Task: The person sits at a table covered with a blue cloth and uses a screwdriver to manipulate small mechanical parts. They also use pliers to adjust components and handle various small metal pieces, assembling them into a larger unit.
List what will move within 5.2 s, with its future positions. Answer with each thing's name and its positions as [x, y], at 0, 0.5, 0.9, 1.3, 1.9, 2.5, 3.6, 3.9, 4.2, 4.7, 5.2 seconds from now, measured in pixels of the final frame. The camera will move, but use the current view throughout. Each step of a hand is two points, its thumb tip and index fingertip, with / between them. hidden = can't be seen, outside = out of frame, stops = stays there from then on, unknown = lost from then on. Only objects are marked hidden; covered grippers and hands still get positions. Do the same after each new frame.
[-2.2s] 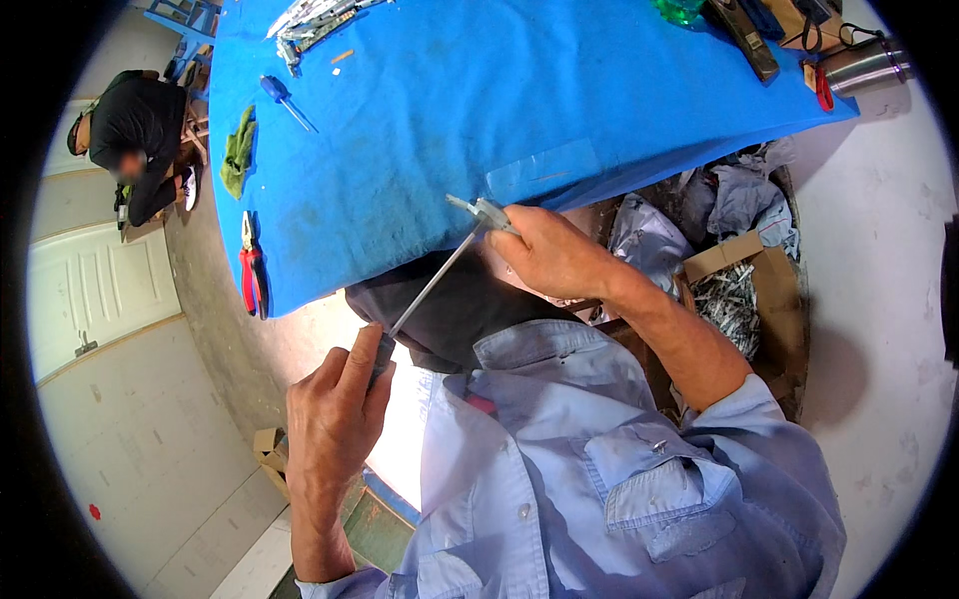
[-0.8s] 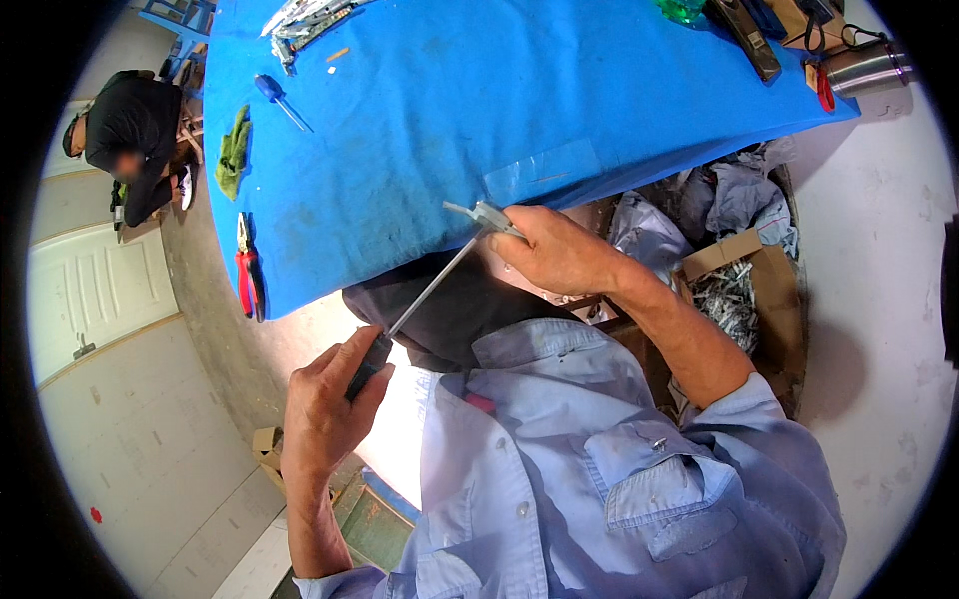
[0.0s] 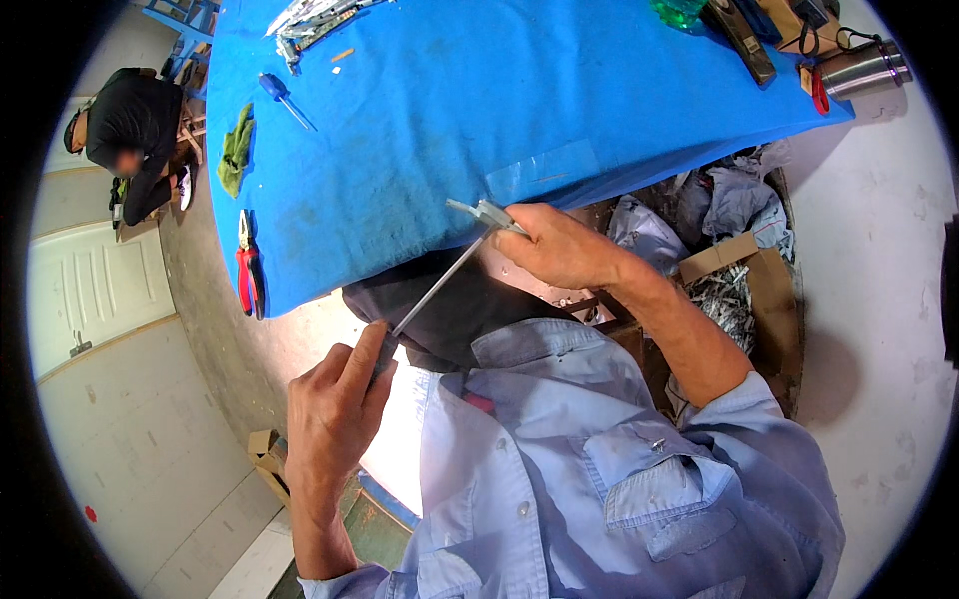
large screwdriver with teal and black handle: [412, 311] [411, 310] [412, 309] [415, 311] [421, 300] [429, 317] [455, 342] [457, 332] [459, 329] [464, 327] [466, 322]
small gray and white damper with thin rod: [494, 216] [494, 216] [495, 216] [495, 218] [498, 212] [532, 218] [509, 218] [499, 219] [497, 220] [490, 220] [491, 212]
silver metal channel bracket: [503, 222] [503, 222] [504, 222] [504, 223] [505, 214] [539, 241] [528, 217] [519, 218] [518, 220] [511, 222] [511, 216]
left hand: [387, 370]/[378, 331] [388, 367]/[381, 325] [391, 362]/[382, 323] [387, 370]/[380, 326] [401, 347]/[397, 312] [421, 368]/[410, 340] [458, 396]/[438, 367] [460, 388]/[441, 358] [459, 385]/[441, 356] [469, 379]/[445, 346] [473, 372]/[449, 342]
right hand: [493, 238]/[512, 246] [492, 238]/[510, 245] [492, 239]/[513, 248] [494, 243]/[510, 251] [501, 240]/[503, 246] [542, 219]/[514, 221] [525, 223]/[523, 203] [519, 224]/[515, 206] [518, 227]/[512, 208] [510, 230]/[505, 211] [504, 223]/[504, 202]

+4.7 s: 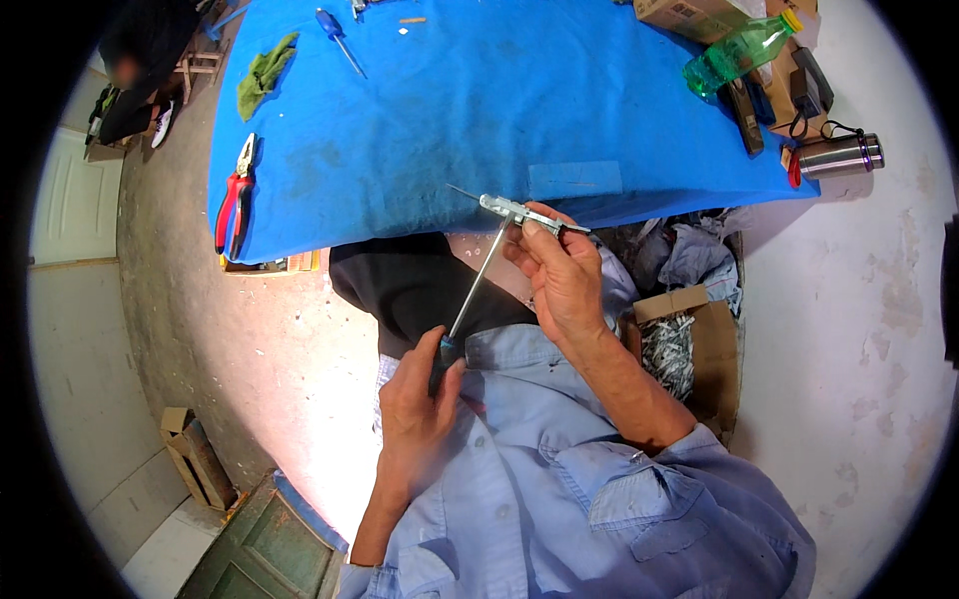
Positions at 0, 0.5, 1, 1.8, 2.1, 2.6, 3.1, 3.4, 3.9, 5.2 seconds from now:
silver metal channel bracket: [532, 217] [533, 211] [532, 206] [529, 212] [533, 207] [533, 208] [537, 211] [538, 212] [542, 213] [541, 200]
left hand: [458, 365]/[440, 327] [462, 359]/[446, 322] [468, 358]/[450, 322] [446, 354]/[435, 328] [449, 359]/[440, 330] [455, 359]/[446, 336] [449, 364]/[441, 338] [439, 360]/[424, 334] [424, 362]/[413, 329] [459, 365]/[442, 335]
right hand: [532, 223]/[525, 206] [529, 215]/[526, 199] [534, 206]/[523, 205] [524, 222]/[520, 209] [532, 214]/[526, 206] [525, 217]/[532, 211] [527, 225]/[537, 199] [529, 225]/[537, 198] [533, 223]/[540, 197] [544, 212]/[543, 192]

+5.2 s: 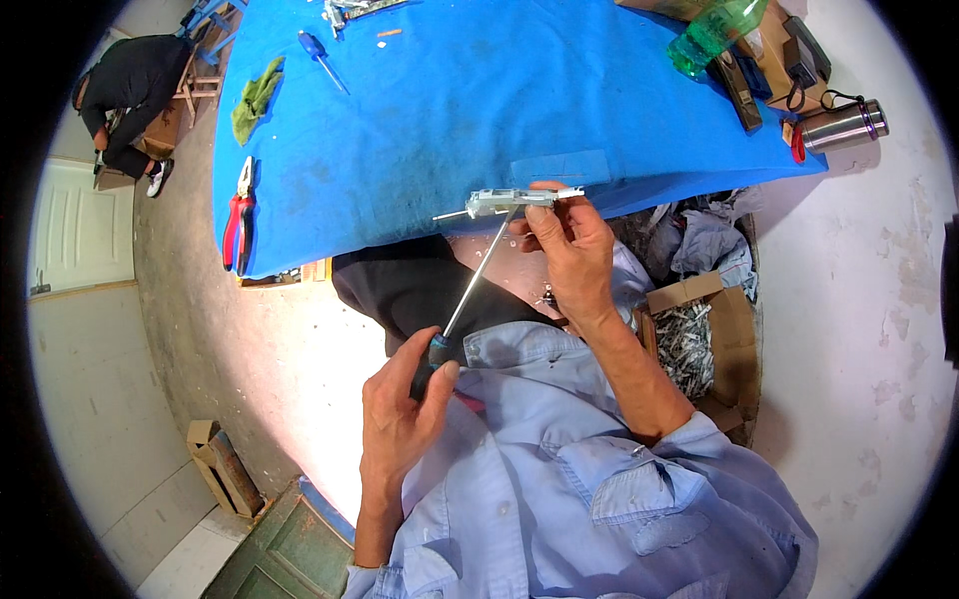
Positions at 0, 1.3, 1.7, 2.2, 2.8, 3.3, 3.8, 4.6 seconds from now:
large screwdriver with teal and black handle: [462, 304] [346, 215] [349, 152] [387, 145] stops
small gray and white damper with thin rod: [503, 201] [514, 199] [520, 196] [515, 198] [520, 206] [479, 273] [490, 260] [477, 311]
silver metal channel bracket: [526, 196] [472, 184] [472, 184] [472, 184] [432, 162] hidden hidden hidden
left hand: [454, 364]/[438, 336] [359, 267]/[334, 245] [341, 206]/[321, 176] [459, 232]/[449, 177] [407, 198]/[412, 173] [623, 322]/[636, 250] [441, 281]/[428, 245] [460, 334]/[451, 319]
right hand: [531, 208]/[530, 189] [529, 210]/[532, 190] [538, 205]/[539, 190] [535, 201]/[535, 192] [540, 206]/[536, 202] [512, 259]/[501, 253] [521, 245]/[506, 257] [501, 280]/[490, 294]

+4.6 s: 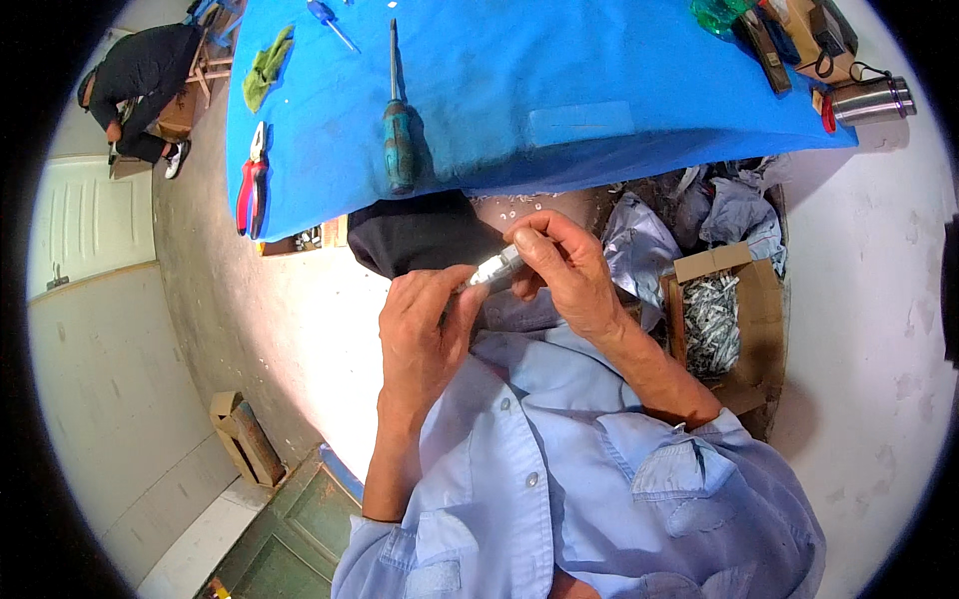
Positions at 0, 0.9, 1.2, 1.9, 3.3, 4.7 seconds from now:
small gray and white damper with thin rod: [496, 267] [470, 289] [461, 291] [462, 292] [456, 295] [455, 286]
left hand: [477, 291]/[469, 275] [458, 306]/[445, 279] [456, 315]/[438, 290] [452, 314]/[437, 297] [447, 315]/[438, 296] [456, 300]/[449, 299]
right hand: [521, 233]/[510, 250] [476, 255]/[474, 278] [465, 280]/[461, 276] [473, 265]/[469, 274] [467, 308]/[471, 289] [471, 293]/[463, 276]

